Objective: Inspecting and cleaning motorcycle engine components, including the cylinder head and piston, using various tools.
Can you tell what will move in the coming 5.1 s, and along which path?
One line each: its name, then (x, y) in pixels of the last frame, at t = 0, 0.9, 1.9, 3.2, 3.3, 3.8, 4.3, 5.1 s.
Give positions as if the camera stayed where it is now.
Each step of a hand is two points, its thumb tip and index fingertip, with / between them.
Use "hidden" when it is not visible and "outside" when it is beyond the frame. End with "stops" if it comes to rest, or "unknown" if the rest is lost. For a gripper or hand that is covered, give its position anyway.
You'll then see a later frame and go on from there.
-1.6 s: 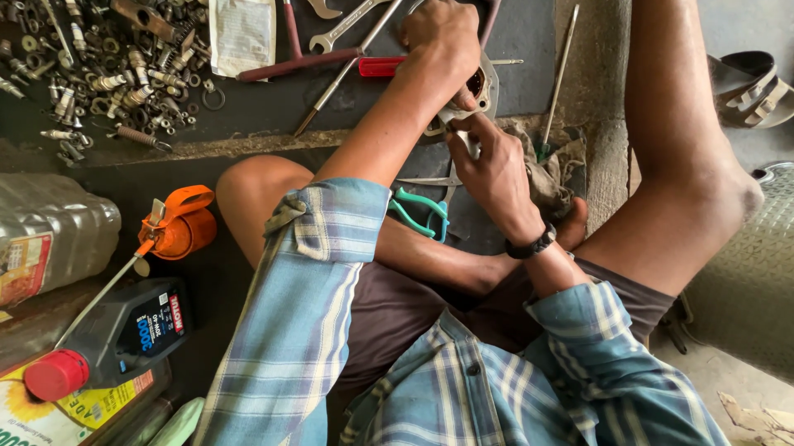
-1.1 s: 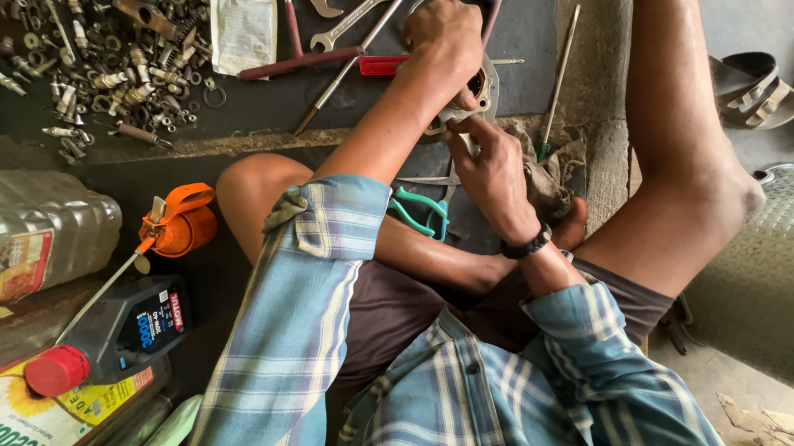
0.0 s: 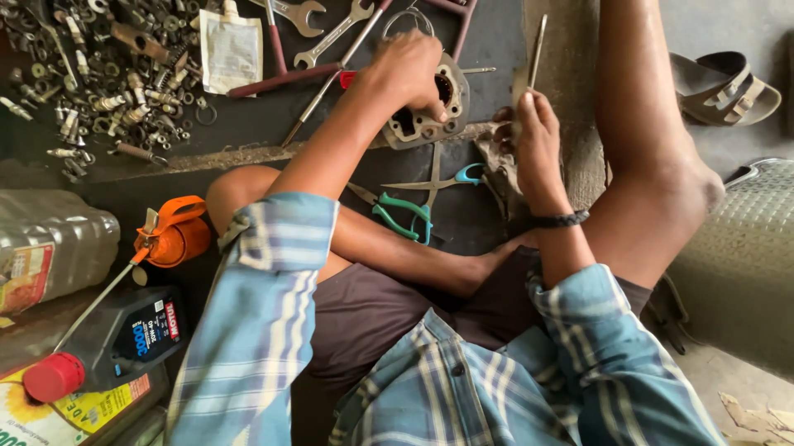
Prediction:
grey metal engine cylinder block: (432, 102) (419, 90) (417, 83) (416, 86) (416, 84) (418, 92) stops
small flat metal scraper blade: (521, 87) (494, 89) (441, 124) (446, 116) (446, 115) (446, 116) (445, 120) (441, 114)
left hand: (440, 122)/(411, 76) (385, 60)/(394, 11) (415, 114)/(402, 67) (423, 123)/(407, 71) (420, 124)/(408, 70) (402, 117)/(401, 88) (406, 129)/(411, 82) (398, 126)/(414, 79)
right hand: (526, 95)/(513, 93) (494, 107)/(487, 99) (450, 143)/(450, 119) (450, 131)/(456, 104) (451, 131)/(455, 102) (451, 128)/(453, 106) (450, 128)/(450, 113) (449, 117)/(445, 108)

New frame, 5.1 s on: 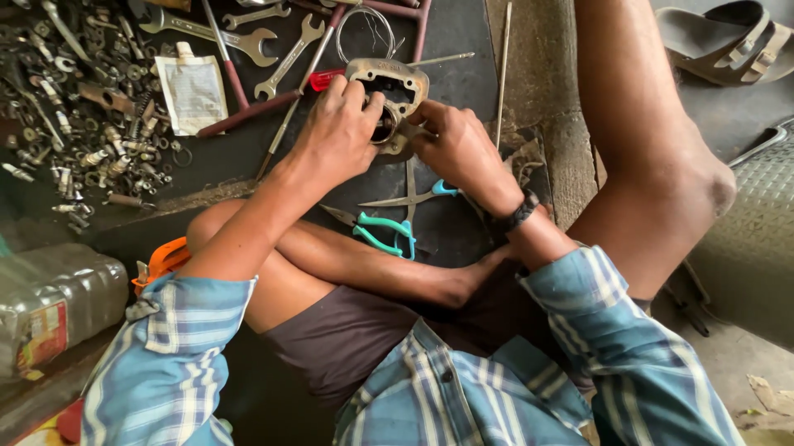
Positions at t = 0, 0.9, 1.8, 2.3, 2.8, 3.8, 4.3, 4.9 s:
small flat metal scraper blade: (407, 129) (413, 114) (415, 110) (422, 118) stops
right hand: (415, 132)/(411, 122) (419, 123)/(419, 101) (427, 107)/(425, 83) (431, 126)/(426, 105) (425, 127)/(418, 109) (423, 119)/(422, 100) (424, 125)/(427, 109) (427, 126)/(424, 109)

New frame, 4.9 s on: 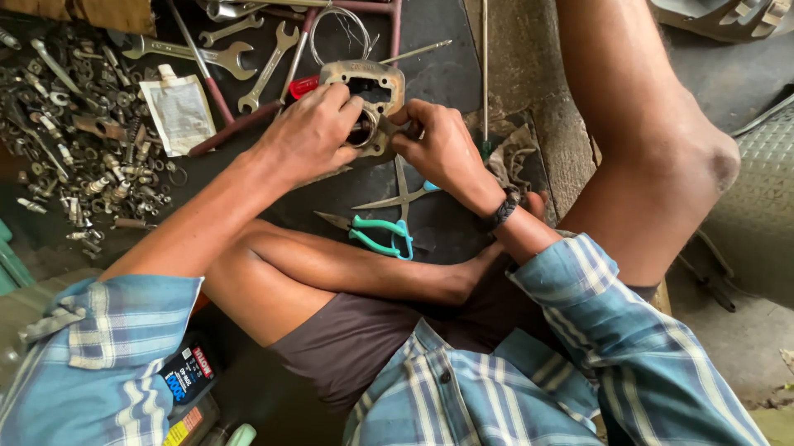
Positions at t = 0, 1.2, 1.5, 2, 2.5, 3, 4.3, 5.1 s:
grey metal engine cylinder block: (365, 107) (360, 131) (367, 131) (383, 135) (369, 129) (384, 133) (379, 120) (354, 137)
metal piston: (360, 126) (355, 143) (368, 143) (392, 150) (380, 145) (391, 145) (378, 138) (359, 158)
small flat metal scraper blade: (391, 129) (416, 107) hidden hidden hidden hidden hidden hidden
left hand: (356, 154)/(353, 113) (365, 175)/(303, 84) (336, 185)/(284, 145) (345, 180)/(322, 150) (350, 143)/(324, 124) (357, 145)/(356, 134) (386, 159)/(368, 120) (399, 189)/(310, 124)
right hand: (397, 137)/(394, 119) (394, 132)/(404, 125) (412, 131)/(431, 124) (436, 110)/(440, 120) (398, 118)/(412, 90) (404, 149)/(417, 113) (401, 107)/(404, 102) (360, 188)/(339, 132)

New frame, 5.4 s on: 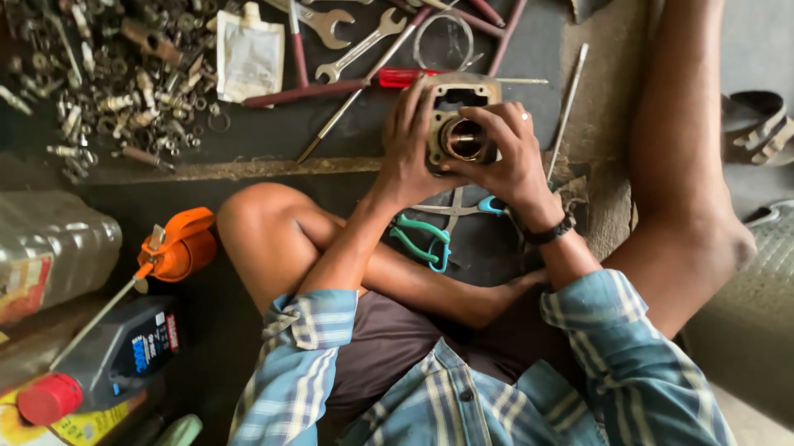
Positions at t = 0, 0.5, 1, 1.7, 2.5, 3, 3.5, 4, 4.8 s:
left hand: (476, 175)/(429, 86) (469, 170)/(430, 85) (473, 172)/(430, 88) (472, 169)/(430, 86) (443, 149)/(447, 100) (445, 145)/(426, 77) (448, 139)/(423, 81) (441, 133)/(435, 109) (469, 156)/(441, 122)
right hand: (446, 167)/(462, 111) (445, 162)/(456, 112) (447, 164)/(454, 112) (448, 155)/(451, 109) (468, 148)/(467, 103) (454, 156)/(465, 107) (454, 161)/(463, 110) (454, 164)/(462, 113) (463, 155)/(488, 129)

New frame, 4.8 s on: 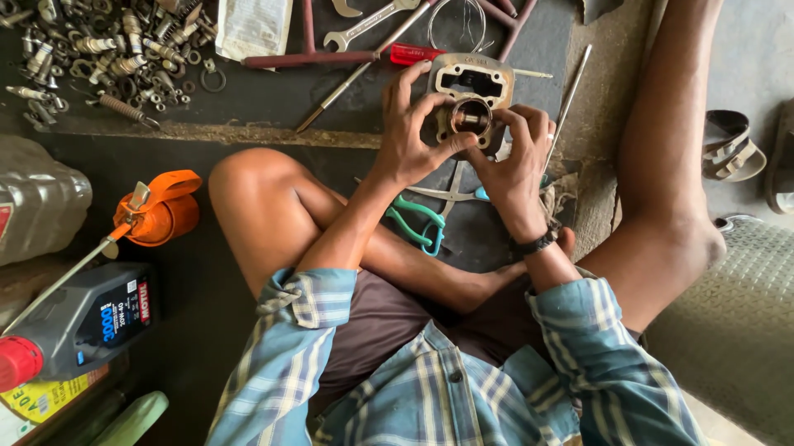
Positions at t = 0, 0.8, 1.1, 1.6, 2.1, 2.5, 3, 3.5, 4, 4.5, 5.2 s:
metal piston: (471, 118) (468, 114) (470, 112) (470, 112) (469, 113) (468, 113) (468, 115) (474, 123) (463, 177) (459, 165) (471, 157)
left hand: (475, 139)/(448, 103) (475, 137)/(449, 96) (477, 136)/(451, 97) (475, 135)/(451, 96) (473, 137)/(451, 94) (472, 138)/(450, 97) (473, 141)/(452, 97) (478, 149)/(454, 96) (449, 179)/(456, 150) (449, 168)/(458, 145) (456, 158)/(464, 132)
right hand: (466, 139)/(496, 114) (461, 139)/(485, 121) (462, 137)/(484, 119) (464, 134)/(487, 121) (466, 133)/(488, 117) (463, 134)/(488, 120) (454, 144)/(483, 120) (456, 138)/(495, 117) (501, 183)/(516, 155) (473, 177)/(482, 150) (482, 174)/(494, 150)

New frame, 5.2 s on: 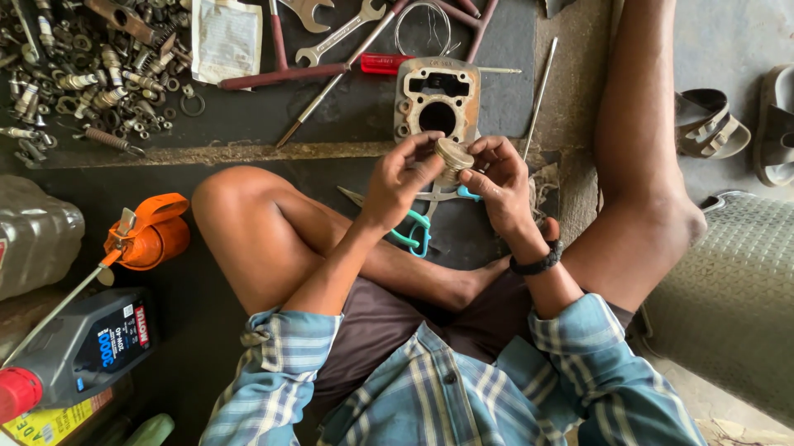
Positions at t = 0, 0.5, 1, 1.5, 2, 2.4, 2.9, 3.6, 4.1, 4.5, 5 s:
metal piston: (452, 160) (450, 163) (440, 161) (437, 169) (441, 162) (440, 166) (421, 174) (432, 208) (425, 182) (450, 169) (464, 186)
left hand: (436, 162)/(442, 136) (461, 187)/(445, 136) (449, 181)/(433, 127) (454, 198)/(429, 123) (457, 182)/(441, 144) (457, 187)/(442, 149) (443, 195)/(422, 160) (440, 245)/(427, 191) (438, 196)/(415, 162) (455, 187)/(450, 154) (465, 215)/(482, 177)
right hand: (464, 175)/(474, 151) (465, 172)/(474, 150) (461, 177)/(467, 147) (461, 177)/(465, 155) (464, 171)/(471, 150) (460, 174)/(463, 147) (453, 181)/(454, 160) (471, 224)/(457, 186) (459, 202)/(449, 171) (476, 162)/(466, 158) (470, 175)/(467, 164)

